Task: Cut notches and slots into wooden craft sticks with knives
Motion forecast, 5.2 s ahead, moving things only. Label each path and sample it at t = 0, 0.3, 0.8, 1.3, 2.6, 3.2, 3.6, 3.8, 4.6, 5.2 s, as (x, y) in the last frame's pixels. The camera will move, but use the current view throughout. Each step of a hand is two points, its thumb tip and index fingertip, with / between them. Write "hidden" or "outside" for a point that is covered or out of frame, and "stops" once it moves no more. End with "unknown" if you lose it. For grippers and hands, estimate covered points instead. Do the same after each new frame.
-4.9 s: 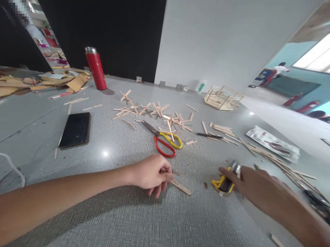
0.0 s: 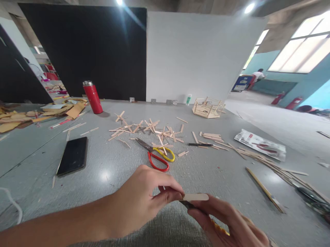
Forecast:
yellow utility knife: (217, 225) (216, 225) (217, 223) (205, 227) (209, 215) (201, 221) (201, 220) (199, 224) (195, 225) (181, 244)
marked wooden craft stick: (194, 197) (189, 197) (188, 198) (170, 156) (170, 204) (166, 207) stops
left hand: (183, 195)/(186, 200) (179, 194)/(181, 201) (178, 190)/(175, 192) (165, 164)/(162, 182) (162, 201)/(153, 209) (160, 203)/(152, 210) stops
right hand: (198, 206)/(196, 195) (199, 205)/(198, 186) (201, 208)/(200, 189) (193, 195)/(190, 208) (178, 202)/(177, 208) (181, 209)/(178, 213) (180, 207)/(176, 213) (183, 214)/(176, 213) (182, 213)/(176, 217) (175, 228)/(174, 241)

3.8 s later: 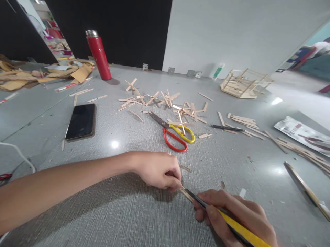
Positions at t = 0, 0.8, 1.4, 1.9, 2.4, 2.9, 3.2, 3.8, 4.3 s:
yellow utility knife: (232, 225) (228, 225) (203, 237) (210, 233) (211, 234) (211, 234) (213, 234) (225, 231) (214, 233)
left hand: (176, 187)/(168, 193) (177, 187)/(168, 193) (175, 187)/(166, 192) (176, 187)/(171, 199) (177, 189)/(172, 200) (177, 189)/(172, 200) (177, 189)/(171, 200) (178, 188)/(170, 196) (177, 190)/(172, 201)
right hand: (207, 205)/(200, 204) (208, 206)/(200, 208) (198, 221)/(191, 228) (208, 213)/(197, 227) (207, 216)/(195, 224) (205, 214)/(192, 221) (199, 212)/(192, 220) (196, 203)/(195, 217) (197, 214)/(192, 221)

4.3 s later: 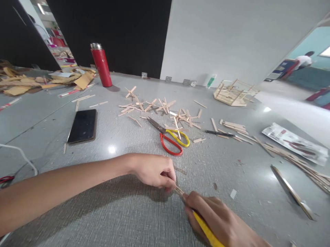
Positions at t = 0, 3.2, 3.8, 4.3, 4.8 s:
yellow utility knife: (205, 228) hidden hidden (243, 219) (238, 217)
marked wooden craft stick: (180, 191) (236, 224) (220, 210) (186, 191) (182, 190)
left hand: (173, 190)/(167, 200) (252, 245)/outside (231, 213)/(221, 216) (191, 191)/(179, 190) (192, 192)/(177, 188)

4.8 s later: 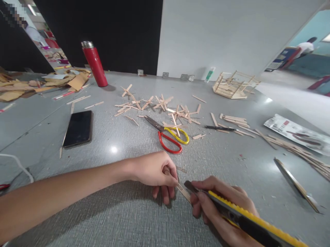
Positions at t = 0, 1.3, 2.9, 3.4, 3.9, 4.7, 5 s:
yellow utility knife: (241, 217) (232, 219) hidden hidden outside outside (248, 228)
marked wooden craft stick: (182, 190) (180, 189) (225, 205) (226, 210) (217, 203) (215, 190) (190, 192)
left hand: (192, 192)/(177, 188) (182, 189)/(176, 187) (232, 208)/(219, 218) (246, 214)/(231, 219) (229, 196)/(217, 213) (218, 196)/(209, 188) (201, 197)/(184, 193)
right hand: (196, 193)/(193, 194) (187, 191)/(191, 205) unknown

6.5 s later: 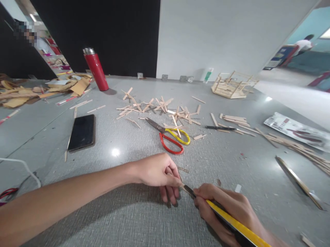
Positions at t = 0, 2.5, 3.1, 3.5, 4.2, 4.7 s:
yellow utility knife: (228, 221) hidden hidden hidden outside (277, 240)
marked wooden craft stick: (184, 187) (256, 238) (249, 229) (237, 212) (229, 217) (219, 223)
left hand: (198, 192)/(180, 189) (265, 228)/(226, 239) (267, 227)/(228, 237) (255, 209)/(219, 225) (220, 206)/(225, 222) (224, 222)/(219, 228)

